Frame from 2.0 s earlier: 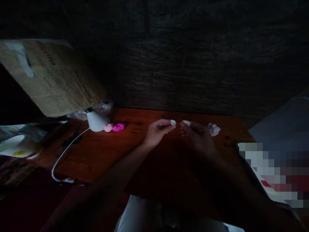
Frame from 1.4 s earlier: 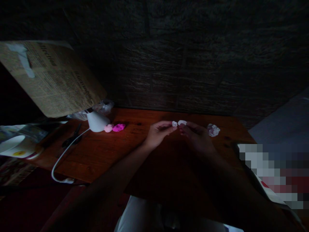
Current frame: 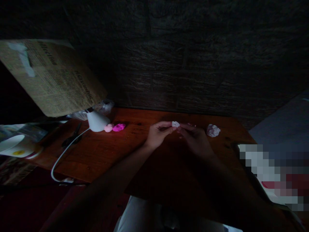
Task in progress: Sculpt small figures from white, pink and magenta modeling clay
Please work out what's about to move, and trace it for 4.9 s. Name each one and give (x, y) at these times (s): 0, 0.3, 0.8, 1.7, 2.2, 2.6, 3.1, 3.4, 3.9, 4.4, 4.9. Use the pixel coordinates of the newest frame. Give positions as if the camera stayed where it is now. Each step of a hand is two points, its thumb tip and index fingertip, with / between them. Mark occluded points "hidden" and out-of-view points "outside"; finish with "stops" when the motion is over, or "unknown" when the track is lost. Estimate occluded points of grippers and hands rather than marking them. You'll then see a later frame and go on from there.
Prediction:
small white clay rosebud: (175, 124) (176, 124) (175, 124) (177, 124) (174, 122) (176, 122) (172, 121) (173, 121) (178, 127) (180, 130) (178, 126)
left hand: (178, 129)/(175, 125) (177, 128)/(175, 124) (176, 127)/(174, 124) (177, 128)/(174, 125) (173, 125)/(171, 120) (175, 126)/(174, 122) (172, 124)/(171, 121) (173, 124)/(172, 121) (177, 130)/(180, 128) (178, 133)/(181, 130) (177, 130)/(177, 126)
right hand: (177, 128)/(173, 126) (177, 127)/(173, 125) (178, 126)/(173, 125) (178, 126)/(177, 126) (173, 128)/(173, 124) (175, 127)/(174, 125) (173, 130)/(173, 121) (176, 127)/(174, 122) (178, 127)/(175, 128) (179, 130)/(179, 136) (180, 128)/(177, 131)

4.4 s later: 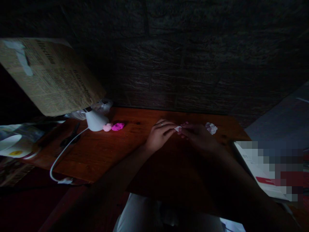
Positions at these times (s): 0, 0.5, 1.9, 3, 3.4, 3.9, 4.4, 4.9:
small white clay rosebud: (178, 129) (177, 125) (175, 124) (172, 121) (172, 123) (176, 127) (179, 125) (178, 125)
left hand: (176, 131)/(180, 128) (176, 128)/(175, 125) (174, 127)/(173, 123) (174, 126)/(173, 123) (175, 126)/(174, 122) (178, 131)/(177, 126) (177, 127)/(178, 127) (177, 129)/(177, 128)
right hand: (177, 128)/(177, 134) (179, 127)/(176, 130) (176, 124)/(176, 126) (172, 128)/(170, 131) (178, 123)/(175, 123) (178, 124)/(176, 121) (182, 122)/(181, 120) (180, 124)/(178, 121)

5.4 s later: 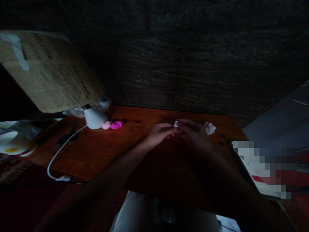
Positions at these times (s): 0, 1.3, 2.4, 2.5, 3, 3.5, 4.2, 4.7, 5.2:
small white clay rosebud: (176, 124) (176, 126) (229, 106) (236, 104) (242, 105) (190, 116) (178, 127) (176, 128) (176, 129)
white clay flower cluster: (210, 128) (210, 128) (210, 128) (210, 128) (216, 126) (173, 127) (172, 129) stops
left hand: (178, 129)/(179, 129) (176, 129)/(174, 127) (188, 134)/(185, 117) (198, 136)/(194, 114) (214, 131)/(220, 112) (175, 135)/(172, 113) (173, 137)/(173, 116) stops
right hand: (177, 123)/(176, 121) (174, 129)/(173, 123) (222, 106)/(228, 103) (227, 105)/(233, 102) (237, 105)/(238, 103) (189, 121)/(189, 113) (178, 130)/(175, 124) (177, 132)/(174, 127) (176, 132)/(174, 125)

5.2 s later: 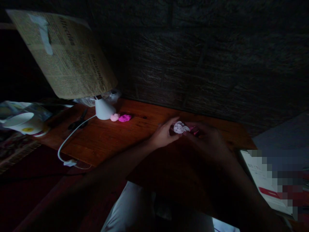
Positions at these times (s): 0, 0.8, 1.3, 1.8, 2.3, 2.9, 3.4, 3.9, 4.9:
left hand: (181, 136)/(181, 117) (181, 133)/(180, 119) (184, 134)/(182, 124) (181, 130)/(178, 121) (182, 129)/(178, 117) (179, 130)/(179, 122) (182, 133)/(182, 124) (182, 136)/(182, 121) (183, 135)/(184, 123)
right hand: (185, 133)/(183, 125) (184, 133)/(185, 121) (183, 134)/(184, 122) (199, 131)/(201, 120) (191, 130)/(192, 125) (191, 134)/(191, 125) (187, 136)/(188, 126) (190, 136)/(192, 118) (190, 137)/(190, 119)

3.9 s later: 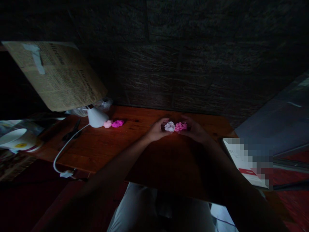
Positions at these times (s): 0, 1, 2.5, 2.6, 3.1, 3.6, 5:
white clay flower cluster: (169, 127) (168, 127) (164, 130) (164, 130) (163, 125) (167, 128) (166, 128)
pink clay flower with pointed tips: (179, 127) (178, 129) (191, 127) (190, 129) (176, 134) (175, 132) (174, 131)
round pink clay flower: (184, 126) (183, 127) (178, 125) stops
left hand: (172, 134)/(170, 120) (172, 133)/(172, 122) (167, 139)/(166, 122) (167, 137)/(166, 126) (166, 131)/(164, 120) (168, 135)/(167, 114) (164, 138)/(165, 115)
right hand: (178, 133)/(179, 117) (178, 134)/(177, 118) (188, 132)/(187, 124) (186, 134)/(185, 127) (175, 139)/(172, 134) (176, 135)/(173, 129) (179, 127)/(179, 122)

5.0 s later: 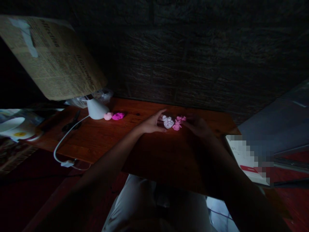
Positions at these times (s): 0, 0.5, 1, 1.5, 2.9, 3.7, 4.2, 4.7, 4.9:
round pink clay flower: (181, 119) (187, 119) (175, 132) (176, 132) (176, 130) (180, 130) (176, 131) stops
right hand: (181, 122)/(181, 117) (187, 122)/(188, 115) (178, 136)/(173, 127) (178, 137)/(173, 128) (179, 133)/(175, 125) (178, 136)/(176, 127) (176, 135)/(174, 126) stops

